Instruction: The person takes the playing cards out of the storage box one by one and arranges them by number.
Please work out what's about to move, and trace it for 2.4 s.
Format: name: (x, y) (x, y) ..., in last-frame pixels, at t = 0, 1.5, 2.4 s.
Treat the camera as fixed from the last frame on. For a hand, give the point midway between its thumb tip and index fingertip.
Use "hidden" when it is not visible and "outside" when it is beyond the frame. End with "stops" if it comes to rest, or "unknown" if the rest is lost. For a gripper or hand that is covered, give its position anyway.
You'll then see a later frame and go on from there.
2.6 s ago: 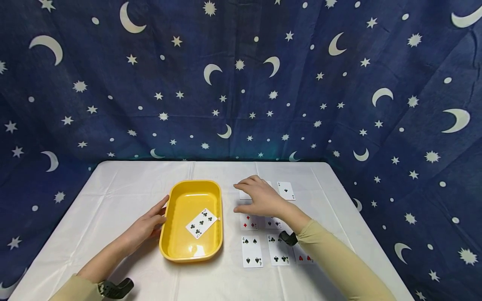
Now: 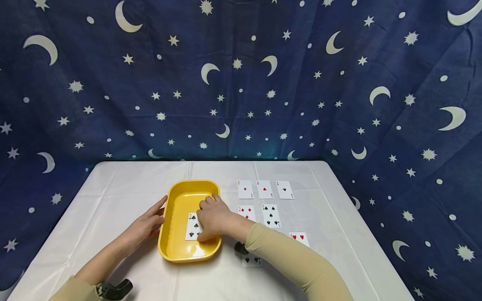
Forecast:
five of clubs playing card: (196, 227) (195, 232) (258, 193)
right hand: (201, 231) (197, 222) (260, 183)

